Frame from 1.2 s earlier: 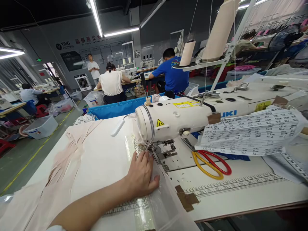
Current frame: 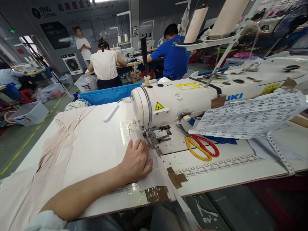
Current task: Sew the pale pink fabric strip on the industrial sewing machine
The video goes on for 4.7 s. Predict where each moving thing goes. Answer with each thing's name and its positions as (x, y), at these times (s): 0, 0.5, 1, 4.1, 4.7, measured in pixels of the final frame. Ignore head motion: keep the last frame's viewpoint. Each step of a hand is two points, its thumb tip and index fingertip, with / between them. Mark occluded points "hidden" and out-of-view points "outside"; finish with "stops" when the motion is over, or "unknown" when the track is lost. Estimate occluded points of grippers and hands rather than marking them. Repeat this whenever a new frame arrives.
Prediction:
pale pink fabric strip: (161, 172) (163, 175) (164, 176) (155, 171) (153, 169)
wooden-handled awl: hidden hidden (181, 198) (171, 185) (154, 148)
left hand: (151, 160)/(151, 147) (152, 159)/(150, 148) (152, 157)/(150, 147) (144, 139)/(144, 141) (145, 138)/(146, 141)

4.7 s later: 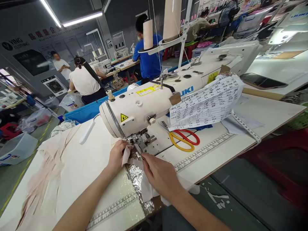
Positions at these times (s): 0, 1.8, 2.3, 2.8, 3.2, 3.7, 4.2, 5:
pale pink fabric strip: (143, 176) (152, 176) (154, 177) (154, 182) (153, 188) (151, 190) (151, 191) (146, 183)
wooden-handled awl: (140, 154) hidden hidden hidden (165, 183) (163, 183) (166, 185) (157, 173)
left hand: (130, 146)/(132, 148) (132, 161)/(136, 150) (130, 158)/(136, 149) (132, 158)/(136, 150) stops

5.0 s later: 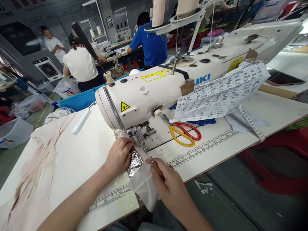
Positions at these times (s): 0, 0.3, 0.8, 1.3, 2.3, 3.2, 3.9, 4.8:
pale pink fabric strip: (143, 176) (140, 174) (134, 172) (133, 176) (132, 161) (138, 171) (143, 176) (145, 176)
wooden-handled awl: (155, 166) (150, 160) (144, 162) (143, 180) (139, 147) (151, 171) (166, 186) (153, 171)
left hand: (127, 149)/(136, 144) (126, 148)/(133, 141) (128, 146)/(131, 140) (127, 139)/(129, 140) (127, 137)/(128, 139) (125, 145)/(134, 142) (130, 152)/(135, 142) (134, 157)/(137, 145)
right hand: (153, 166)/(146, 163) (149, 161)/(143, 157) (142, 163)/(137, 157) (142, 182)/(134, 171) (143, 153)/(139, 146) (154, 174)/(148, 167) (171, 190)/(161, 182) (161, 175)/(152, 174)

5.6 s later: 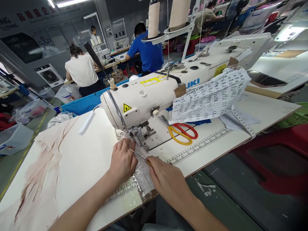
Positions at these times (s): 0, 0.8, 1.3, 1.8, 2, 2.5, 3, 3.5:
pale pink fabric strip: (142, 165) (142, 164) (140, 156) (138, 154) (137, 154) (124, 139) (116, 134) (115, 132)
wooden-handled awl: (147, 161) (152, 165) (166, 161) (165, 161) (165, 162) (164, 161) hidden hidden
left hand: (133, 153)/(136, 142) (137, 156)/(139, 145) (138, 159)/(138, 146) (137, 158)/(138, 146) (137, 158)/(138, 146) (135, 155)/(136, 143) (132, 151)/(133, 141) (131, 150)/(133, 142)
right hand: (154, 165)/(147, 164) (157, 167)/(151, 165) (162, 164)/(160, 159) (163, 163)/(159, 161) (163, 163)/(159, 161) (160, 163)/(158, 160) (142, 163)/(136, 158) (138, 160)/(135, 154)

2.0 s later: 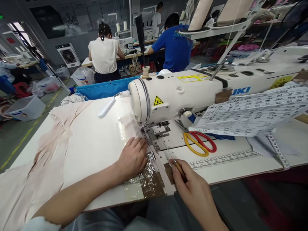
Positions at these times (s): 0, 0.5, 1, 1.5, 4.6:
pale pink fabric strip: (148, 151) (137, 133) (130, 126) (128, 123) (49, 208)
wooden-handled awl: (177, 166) (176, 165) hidden hidden (103, 145)
left hand: (147, 155)/(150, 143) (145, 151)/(147, 140) (142, 146)/(144, 137) (141, 145)/(144, 138) unknown
right hand: (175, 167)/(170, 164) (172, 166)/(168, 162) (153, 161)/(147, 155) (148, 157)/(145, 151) (100, 150)/(102, 147)

